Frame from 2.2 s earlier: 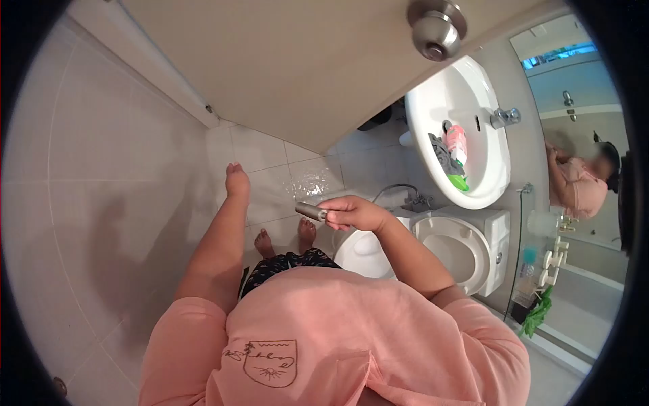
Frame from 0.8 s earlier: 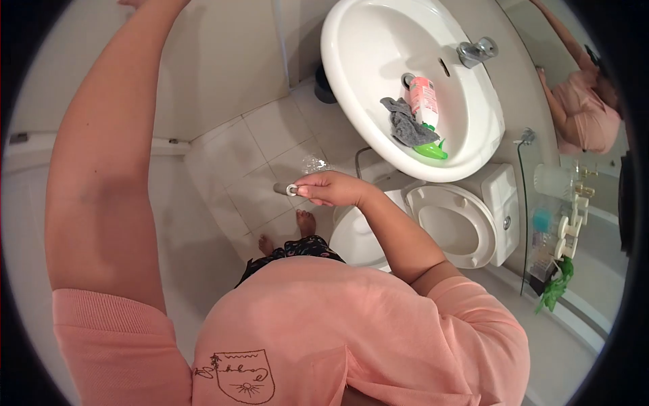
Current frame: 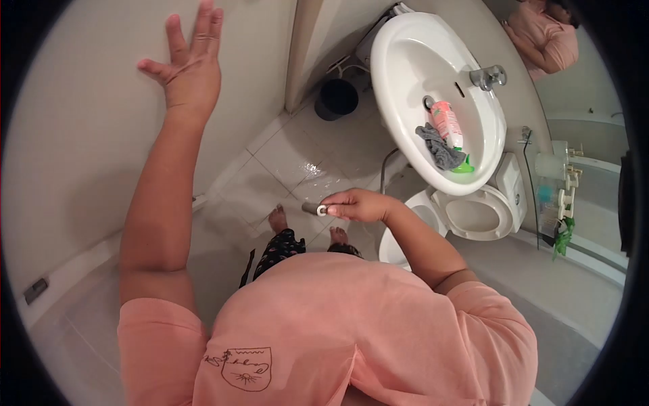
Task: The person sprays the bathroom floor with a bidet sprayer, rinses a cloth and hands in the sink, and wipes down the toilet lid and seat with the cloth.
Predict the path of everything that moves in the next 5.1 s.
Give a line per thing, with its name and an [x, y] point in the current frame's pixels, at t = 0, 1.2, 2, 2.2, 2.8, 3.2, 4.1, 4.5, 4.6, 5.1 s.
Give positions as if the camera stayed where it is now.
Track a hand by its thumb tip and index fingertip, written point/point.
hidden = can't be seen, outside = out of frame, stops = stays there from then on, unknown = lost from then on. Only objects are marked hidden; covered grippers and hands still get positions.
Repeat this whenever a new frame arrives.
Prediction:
chrome bidet sprayer: [322, 210] [329, 131] [317, 126] [309, 118] [295, 142] [292, 162] [303, 123] [314, 115] [311, 119] [310, 126]
beige door with steel knob: [137, 112] [139, 70] [135, 67] stops
left hand: [189, 62]/[207, 17] [96, 65]/[105, 43] [100, 71]/[104, 57] [98, 78]/[107, 73] [105, 90]/[104, 98] [102, 91]/[105, 96] [93, 88]/[104, 83] [78, 113]/[87, 116] [56, 145]/[61, 151] unknown
right hand: [328, 211]/[320, 212] [335, 134]/[331, 139] [320, 128]/[322, 126] [309, 121]/[314, 118] [294, 145]/[299, 144] [294, 164]/[297, 162] [305, 119]/[301, 133] [316, 109]/[308, 122] [315, 111]/[308, 125] [311, 120]/[305, 136]

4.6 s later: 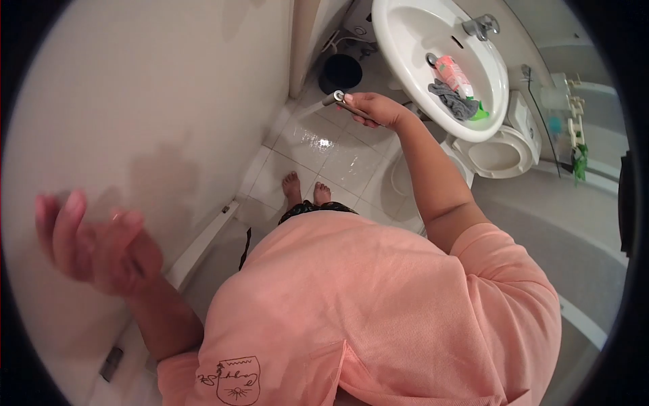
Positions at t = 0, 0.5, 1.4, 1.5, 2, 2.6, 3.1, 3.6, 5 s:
chrome bidet sprayer: [343, 103] [344, 110] [319, 122] [319, 124] [321, 127] [374, 129] [388, 150] [384, 191] [436, 179]
left hand: [112, 211]/[124, 215] [59, 330]/[49, 330] [61, 319]/[45, 307] [61, 316]/[45, 302] [63, 313]/[43, 294] [68, 318]/[48, 296] [216, 169]/[225, 159] [266, 163]/[270, 146] [341, 160]/[347, 148]
right hand: [346, 95]/[340, 109] [345, 104]/[340, 120] [315, 114]/[316, 133] [315, 115]/[316, 133] [323, 123]/[326, 133] [378, 128]/[376, 140] [395, 151]/[390, 154] [389, 195]/[386, 196] [435, 180]/[425, 180]

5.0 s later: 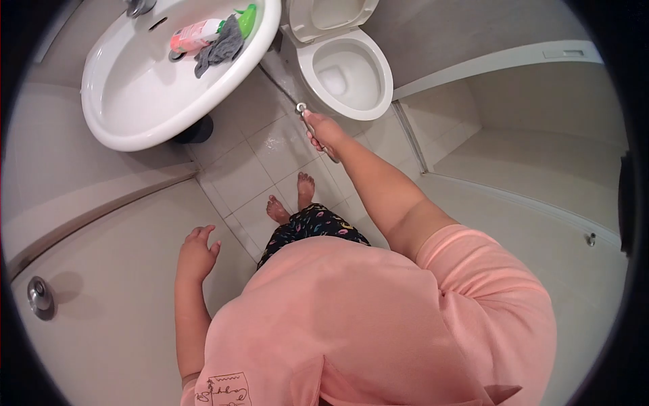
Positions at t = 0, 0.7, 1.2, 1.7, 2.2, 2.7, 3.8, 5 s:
chrome bidet sprayer: [304, 114] [372, 175] [362, 200] [333, 222] [333, 216] [329, 217] [344, 225] [344, 229]
left hand: [217, 245]/[211, 228] [255, 125]/[266, 107] [248, 86]/[249, 41] [249, 88]/[259, 44] [336, 213]/[323, 208] [322, 217]/[303, 212] [336, 221]/[319, 222] [336, 229]/[320, 226]
right hand: [304, 117]/[300, 128] [386, 168]/[370, 167] [374, 202]/[361, 195] [344, 225]/[334, 217] [340, 215]/[329, 209] [329, 220]/[314, 223] [345, 260]/[335, 268] [346, 266]/[335, 271]

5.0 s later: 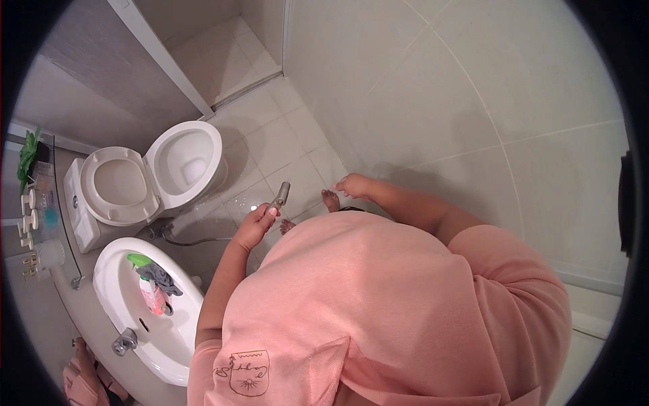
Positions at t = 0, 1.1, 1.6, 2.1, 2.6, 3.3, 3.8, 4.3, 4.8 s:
chrome bidet sprayer: [279, 198] [275, 193] [263, 214] [249, 212] [264, 205] [276, 200] [268, 196] [253, 200] [243, 206]
left hand: [275, 208]/[277, 217] [272, 203]/[275, 211] [260, 221]/[261, 233] [247, 220]/[247, 232] [261, 214]/[260, 225] [271, 211]/[275, 220] [265, 206]/[270, 215] [251, 211]/[256, 221] [240, 216]/[245, 226]

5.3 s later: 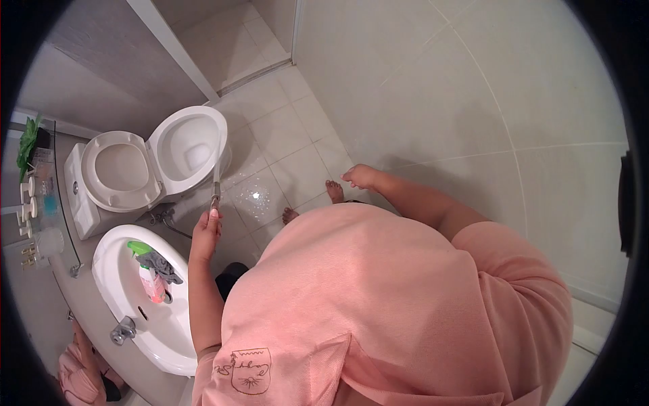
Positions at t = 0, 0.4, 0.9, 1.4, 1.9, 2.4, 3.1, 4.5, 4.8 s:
chrome bidet sprayer: [215, 200] [218, 207] [221, 216] [273, 232] [275, 234] [277, 224] [262, 224] [242, 236] [229, 237]
left hand: [215, 210]/[222, 219] [217, 217]/[224, 226] [222, 224]/[227, 235] [268, 241]/[269, 248] [270, 242]/[276, 251] [271, 229]/[276, 240] [256, 231]/[259, 239] [241, 244]/[242, 253] [231, 243]/[238, 251]
right hand: [337, 177]/[342, 182] [336, 178]/[340, 182] [340, 179]/[344, 182] [339, 180]/[344, 184] [341, 188]/[346, 191] [348, 198]/[353, 201] [349, 179]/[356, 180] [308, 122]/[315, 125] [284, 87]/[290, 91]

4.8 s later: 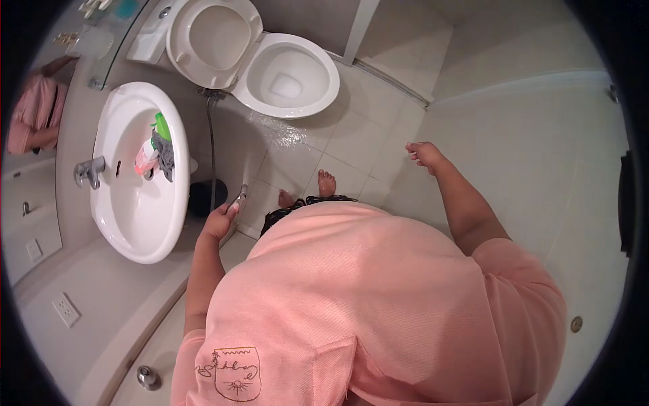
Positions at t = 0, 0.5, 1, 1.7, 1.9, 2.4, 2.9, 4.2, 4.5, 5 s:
chrome bidet sprayer: [240, 198] [229, 190] [205, 192] [218, 188] [218, 189] [224, 186] [213, 186] [203, 194] [215, 188] [220, 202]
left hand: [237, 206]/[235, 213] [227, 197]/[233, 207] [202, 190]/[215, 192] [222, 190]/[232, 190] [221, 190]/[233, 189] [226, 188]/[238, 188] [213, 189]/[225, 191] [201, 199]/[209, 201] [211, 195]/[219, 199] [218, 205]/[218, 208]
right hand: [406, 146]/[405, 152] [402, 139]/[401, 145] [409, 154]/[408, 160] [407, 150]/[405, 156] [406, 147]/[404, 154] [405, 146]/[402, 153] [403, 152]/[401, 159] [372, 241]/[369, 242] [376, 251]/[374, 252] [377, 259]/[373, 259]

